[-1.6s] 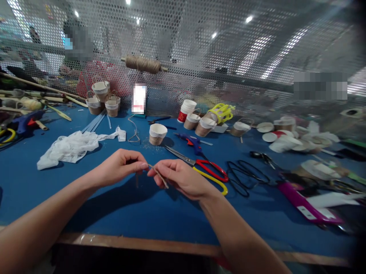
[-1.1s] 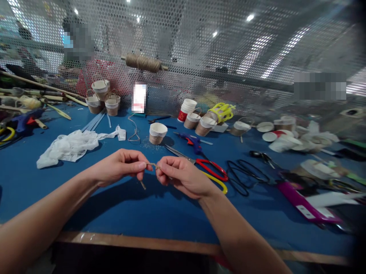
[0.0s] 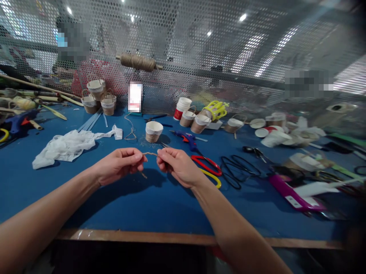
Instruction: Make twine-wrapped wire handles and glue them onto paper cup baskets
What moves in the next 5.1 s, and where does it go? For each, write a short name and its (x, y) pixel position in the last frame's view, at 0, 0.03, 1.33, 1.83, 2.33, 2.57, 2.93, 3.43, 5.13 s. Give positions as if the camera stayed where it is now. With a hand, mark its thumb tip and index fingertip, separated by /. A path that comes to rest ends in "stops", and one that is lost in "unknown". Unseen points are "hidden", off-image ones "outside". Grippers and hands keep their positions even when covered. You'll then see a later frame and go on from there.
twine-wrapped wire handle: (150, 153) (150, 153) (153, 169) (150, 165) (152, 176) (152, 176) (154, 160) (155, 142) (155, 117)
left hand: (144, 154)/(144, 161) (144, 153)/(145, 162) (146, 157)/(148, 165) (140, 147)/(143, 157) (144, 154)/(143, 170) (145, 154)/(143, 171) (142, 151)/(144, 150) (147, 142)/(146, 144) unknown
right hand: (156, 150)/(159, 162) (155, 151)/(159, 163) (162, 146)/(162, 156) (163, 147)/(161, 153) (157, 151)/(160, 164) (156, 152)/(159, 165) (164, 142)/(164, 149) (166, 139)/(163, 138) (161, 121)/(159, 121)

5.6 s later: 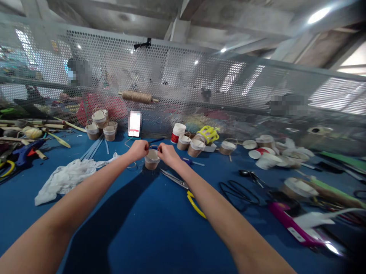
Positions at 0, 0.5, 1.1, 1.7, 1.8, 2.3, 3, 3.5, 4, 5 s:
twine-wrapped wire handle: (153, 145) (153, 146) (152, 148) (154, 146) (155, 147) (150, 162) (149, 163) (150, 159) (147, 170) (147, 168)
twine-wrapped paper cup: (152, 160) (152, 160) (152, 160) (154, 159) (153, 161) (149, 178) (146, 185) stops
right hand: (155, 152)/(156, 148) (155, 152)/(156, 149) (156, 150)/(157, 151) (158, 150)/(161, 156) (158, 152)/(161, 158) (155, 169)/(158, 174) (151, 170)/(156, 178) (158, 169)/(154, 166) (160, 170)/(157, 171) (159, 174)/(158, 167)

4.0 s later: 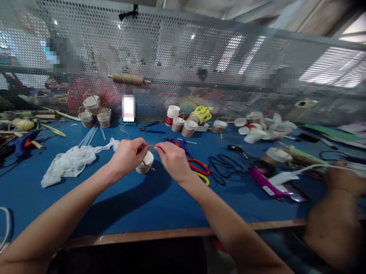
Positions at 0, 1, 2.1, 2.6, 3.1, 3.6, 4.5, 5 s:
twine-wrapped wire handle: (144, 148) (143, 147) (142, 147) (140, 147) (141, 148) (142, 157) (133, 158) (132, 159)
blue hot glue gun: (179, 142) (179, 142) (179, 142) (179, 142) (180, 143) (188, 125) (178, 159) (179, 161)
left hand: (148, 146)/(147, 151) (148, 145)/(147, 149) (147, 137)/(144, 142) (144, 143)/(147, 145) (146, 146)/(149, 151) (148, 154)/(151, 156) (138, 158)/(140, 161) (138, 158)/(140, 162)
right hand: (156, 147)/(154, 150) (155, 151)/(154, 145) (145, 166)/(144, 162) (149, 163)/(150, 165) (181, 144)/(182, 144) (183, 138)/(183, 136) (170, 165)/(171, 163) (170, 166)/(172, 165)

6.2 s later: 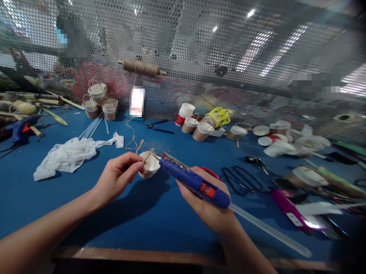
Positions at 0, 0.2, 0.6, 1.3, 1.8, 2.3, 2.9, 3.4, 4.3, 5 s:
blue hot glue gun: (193, 182) (196, 180) (195, 183) (195, 183) (196, 182) (195, 182) (203, 180) (207, 172) (199, 175) (201, 175)
left hand: (142, 163)/(143, 167) (142, 164)/(143, 168) (143, 164)/(144, 168) (142, 164)/(143, 168) (142, 164)/(143, 168) (142, 164)/(143, 167) (140, 161)/(141, 164) (131, 150)/(133, 154) stops
right hand: (179, 181)/(182, 182) (181, 180)/(185, 182) (180, 181)/(182, 181) (181, 181)/(183, 181) (181, 180)/(183, 181) (181, 181)/(184, 181) (183, 178)/(185, 179) (187, 175)/(182, 172) (183, 176)/(185, 177) (184, 176)/(187, 178)

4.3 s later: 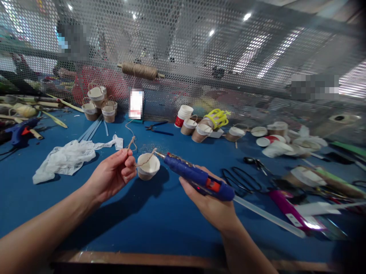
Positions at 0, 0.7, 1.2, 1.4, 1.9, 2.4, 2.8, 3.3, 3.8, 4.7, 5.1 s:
blue hot glue gun: (197, 177) (199, 176) (200, 177) (196, 180) (197, 181) (200, 181) (198, 180) (208, 171) (200, 185) (197, 185) (197, 184)
left hand: (129, 152)/(132, 154) (129, 152)/(132, 154) (130, 152)/(132, 154) (130, 152)/(131, 154) (130, 151)/(131, 153) (130, 153)/(133, 154) (129, 153)/(133, 155) (130, 150)/(132, 157) (137, 165)/(139, 169) (138, 165)/(140, 170) (138, 162)/(140, 167)
right hand: (182, 177)/(184, 178) (183, 177)/(186, 179) (182, 178)/(185, 178) (181, 180)/(185, 182) (182, 181)/(185, 182) (182, 181)/(186, 182) (182, 180)/(185, 181) (190, 175)/(186, 172) (179, 181)/(181, 180) stops

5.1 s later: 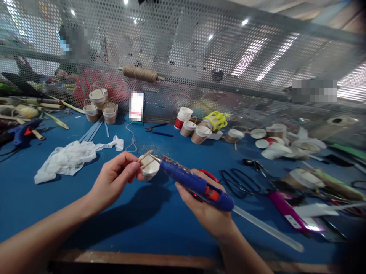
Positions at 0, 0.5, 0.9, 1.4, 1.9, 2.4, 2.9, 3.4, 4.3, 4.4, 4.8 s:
twine-wrapped wire handle: (138, 165) (137, 167) (141, 175) (139, 176) (132, 169) (132, 165) (135, 163) (143, 154) (151, 147) (150, 148) (149, 149)
blue hot glue gun: (196, 184) (195, 178) (197, 174) (198, 175) (199, 169) (200, 142) (185, 148) (193, 159) stops
left hand: (138, 162)/(140, 168) (136, 157)/(138, 163) (141, 163)/(142, 172) (139, 161)/(140, 170) (131, 152)/(133, 160) (132, 151)/(135, 157) (135, 148)/(138, 153) (144, 145)/(143, 154) (146, 152)/(147, 153) (145, 152)/(146, 154) (144, 154)/(145, 157)
right hand: (178, 183)/(180, 183) (179, 183)/(177, 179) (180, 181)/(177, 179) (182, 183)/(181, 184) (184, 178)/(184, 180) (195, 145)/(196, 151) (187, 144)/(187, 145) (161, 155)/(156, 154) (155, 153)/(155, 156) stops

